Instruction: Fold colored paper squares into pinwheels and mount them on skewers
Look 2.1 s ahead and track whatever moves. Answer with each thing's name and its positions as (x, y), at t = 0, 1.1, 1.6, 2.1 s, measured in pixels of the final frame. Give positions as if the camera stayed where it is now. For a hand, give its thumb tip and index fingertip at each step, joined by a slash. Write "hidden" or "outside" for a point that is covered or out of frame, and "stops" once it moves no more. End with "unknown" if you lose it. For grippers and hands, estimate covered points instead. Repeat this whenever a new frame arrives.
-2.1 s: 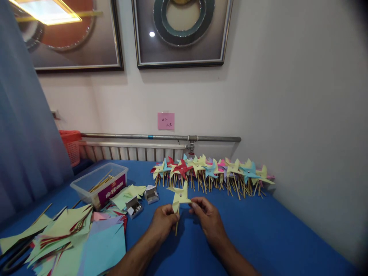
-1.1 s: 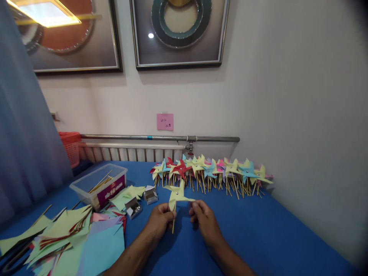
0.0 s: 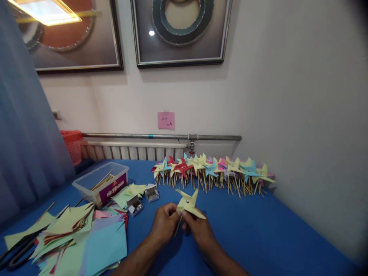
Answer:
pale yellow paper pinwheel: (187, 203) (180, 190) stops
left hand: (184, 210)/(181, 215) (182, 222)/(183, 224) (196, 245)/(188, 259) (182, 234)/(181, 248)
right hand: (181, 209)/(181, 212) (190, 227)/(191, 238) unknown

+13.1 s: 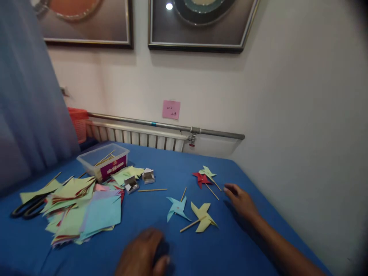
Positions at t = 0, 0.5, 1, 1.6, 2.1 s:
yellow and blue pinwheel pair: (191, 213) (226, 203) (228, 209) (222, 207) hidden
red and pale green pinwheel pair: (204, 177) (205, 173) (208, 179) (213, 181) (130, 222)
left hand: (168, 247)/(169, 232) (201, 225)/(195, 208) (193, 218)/(191, 216) (185, 212)/(184, 215) outside
right hand: (221, 187)/(220, 185) (201, 179)/(201, 171) (214, 185)/(214, 182) (223, 189)/(217, 188) (141, 238)/(145, 239)

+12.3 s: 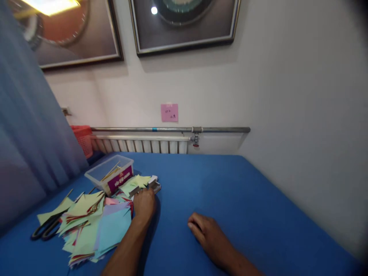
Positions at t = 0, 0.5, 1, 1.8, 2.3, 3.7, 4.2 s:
left hand: (149, 193)/(151, 195) (176, 204)/(175, 206) (175, 201)/(173, 203) (177, 213)/(177, 213) (163, 203)/(162, 203) unknown

